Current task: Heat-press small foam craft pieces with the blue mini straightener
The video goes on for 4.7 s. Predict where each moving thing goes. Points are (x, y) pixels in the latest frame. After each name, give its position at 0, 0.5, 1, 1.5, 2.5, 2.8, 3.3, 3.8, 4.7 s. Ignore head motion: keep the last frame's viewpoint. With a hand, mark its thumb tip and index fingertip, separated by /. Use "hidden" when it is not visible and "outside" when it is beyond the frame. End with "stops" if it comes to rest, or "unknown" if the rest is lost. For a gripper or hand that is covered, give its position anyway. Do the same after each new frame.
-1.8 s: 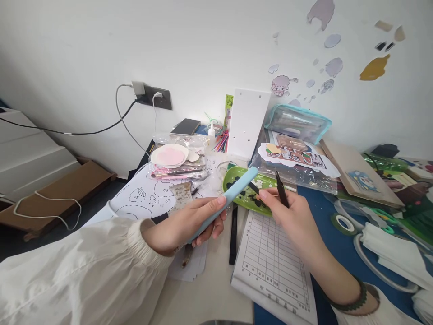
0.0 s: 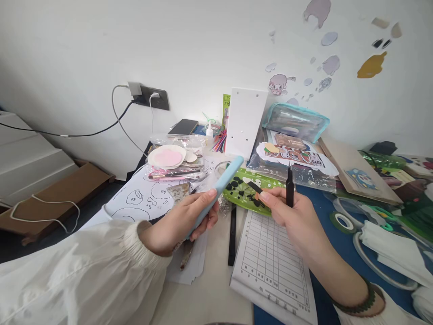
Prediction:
blue mini hair straightener: (216, 193) (222, 186) (212, 183) (227, 192) (267, 226) (272, 206) (272, 200) (259, 201) (251, 210)
black tweezers: (290, 188) (273, 199) (282, 221) (247, 253) stops
small black foam strip: (255, 188) (241, 201) (238, 195) (245, 199) (241, 194) (239, 193) (232, 175) (234, 173) (225, 191)
left hand: (220, 190)/(218, 215) (216, 192)/(232, 200) (207, 182)/(230, 194) (221, 202)/(236, 205) (246, 274)/(253, 212) (240, 245)/(244, 199) (205, 197)/(224, 180) (199, 212)/(224, 181) (216, 193)/(220, 195)
right hand: (263, 192)/(262, 200) (250, 205)/(256, 214) (262, 221)/(278, 236) (255, 230)/(255, 218) (245, 264)/(236, 208) (261, 224)/(252, 191) (280, 194)/(255, 189) (261, 209)/(239, 214) (245, 215)/(246, 236)

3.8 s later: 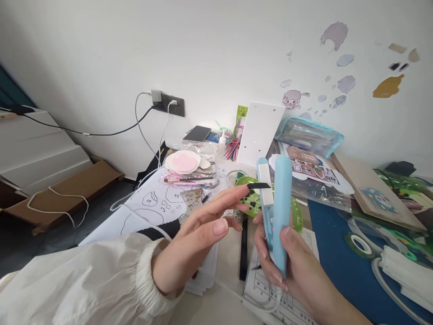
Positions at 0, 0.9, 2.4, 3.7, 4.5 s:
blue mini hair straightener: (278, 214) (267, 222) (261, 232) stops
small black foam strip: (258, 185) (243, 201) (238, 207) stops
left hand: (225, 221)/(245, 191) (235, 202)/(237, 204) (238, 208)/(232, 218) (236, 206)/(230, 217) (239, 206)/(235, 217)
right hand: (280, 223)/(256, 225) (263, 227)/(261, 249) (258, 238)/(263, 268) (264, 235)/(260, 255) (258, 238)/(261, 260)

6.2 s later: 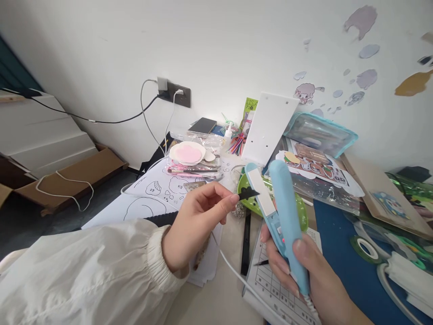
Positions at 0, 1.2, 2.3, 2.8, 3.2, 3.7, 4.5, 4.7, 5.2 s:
blue mini hair straightener: (283, 226) (277, 225) (289, 219) (271, 225) (285, 219) (289, 223) (279, 224) (278, 224) (289, 210)
small black foam strip: (248, 193) (246, 191) (247, 196) (247, 199) (246, 194) (249, 211) (247, 211) (249, 214) (249, 203)
left hand: (240, 195)/(234, 208) (239, 194)/(235, 204) (243, 197)/(237, 208) (245, 198)/(239, 208) (243, 194)/(237, 206) (251, 206)/(245, 215) (248, 204)/(244, 211) (251, 208)/(245, 211) (248, 202)/(240, 205)
right hand: (289, 235)/(261, 244) (276, 233)/(265, 242) (281, 223)/(273, 237) (270, 229)/(267, 247) (286, 228)/(268, 228) (299, 226)/(269, 216) (289, 229)/(256, 223) (287, 229)/(255, 224) (288, 221)/(265, 213)

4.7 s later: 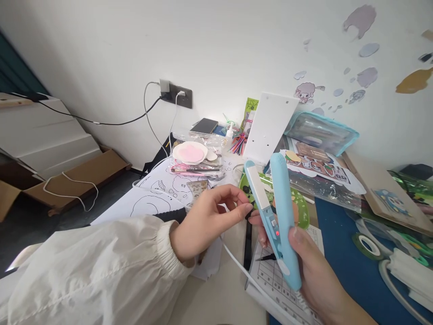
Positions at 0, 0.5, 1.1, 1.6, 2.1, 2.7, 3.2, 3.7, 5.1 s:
blue mini hair straightener: (279, 220) (290, 207) (266, 218) (269, 219) (266, 220) (273, 215) (316, 204) (350, 199) (268, 165)
small black foam strip: (251, 210) (251, 200) (246, 192) (248, 192) (248, 196) (250, 192) (252, 189) hidden hidden
left hand: (253, 204)/(248, 207) (250, 199)/(242, 202) (247, 191)/(246, 199) (246, 191)/(244, 197) (248, 195)/(245, 201) (247, 193)/(241, 200) (248, 189)/(241, 195) (265, 190)/(257, 195) (271, 191)/(265, 202)
right hand: (289, 224)/(257, 221) (289, 216)/(267, 210) (264, 226)/(254, 220) (267, 226)/(255, 224) (265, 227)/(253, 226) (273, 221)/(273, 196) (319, 212)/(306, 197) (352, 214)/(334, 198) (302, 229)/(298, 235)

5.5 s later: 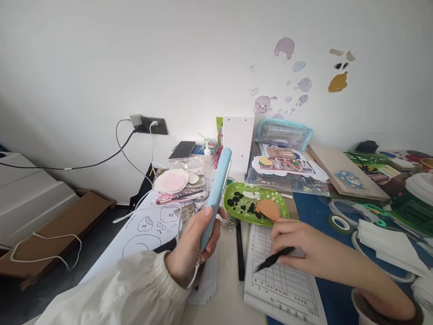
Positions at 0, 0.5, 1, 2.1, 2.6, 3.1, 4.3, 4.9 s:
blue mini hair straightener: (215, 197) (216, 198) (219, 198) (222, 201) (227, 209) stops
black tweezers: (275, 258) (261, 196) (264, 208) (264, 189) (254, 196) (258, 196) (260, 196) (261, 192)
left hand: (211, 204)/(226, 216) (214, 207)/(227, 215) (216, 205)/(230, 212) (217, 202)/(233, 220) (224, 207)/(230, 232) (223, 206)/(229, 232) (222, 208)/(233, 230) (219, 208)/(234, 225)
right hand: (278, 257)/(273, 262) (264, 196)/(264, 201) (265, 204)/(276, 218) (270, 189)/(272, 201) (263, 195)/(269, 209) (266, 194)/(268, 207) (270, 198)/(264, 199) (273, 195)/(268, 195)

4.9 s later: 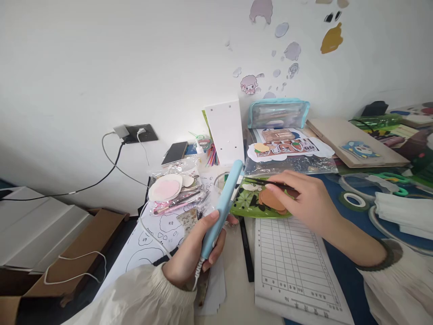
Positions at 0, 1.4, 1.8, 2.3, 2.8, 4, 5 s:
blue mini hair straightener: (223, 209) (240, 209) (245, 213) (244, 211) (216, 206) (217, 211) (220, 211)
black tweezers: (261, 182) (284, 181) (288, 186) (283, 178) (269, 181) (265, 187) (264, 185)
left hand: (215, 211)/(234, 225) (231, 231)/(220, 226) (233, 233)/(224, 221) (236, 230)/(228, 247) (211, 202)/(221, 225) (215, 204)/(219, 230) (215, 206)/(219, 235)
right hand: (272, 186)/(268, 186) (274, 199)/(262, 177) (273, 212)/(262, 192) (274, 189)/(267, 185) (275, 186)/(267, 182) (274, 189)/(265, 188) (275, 188)/(267, 187)

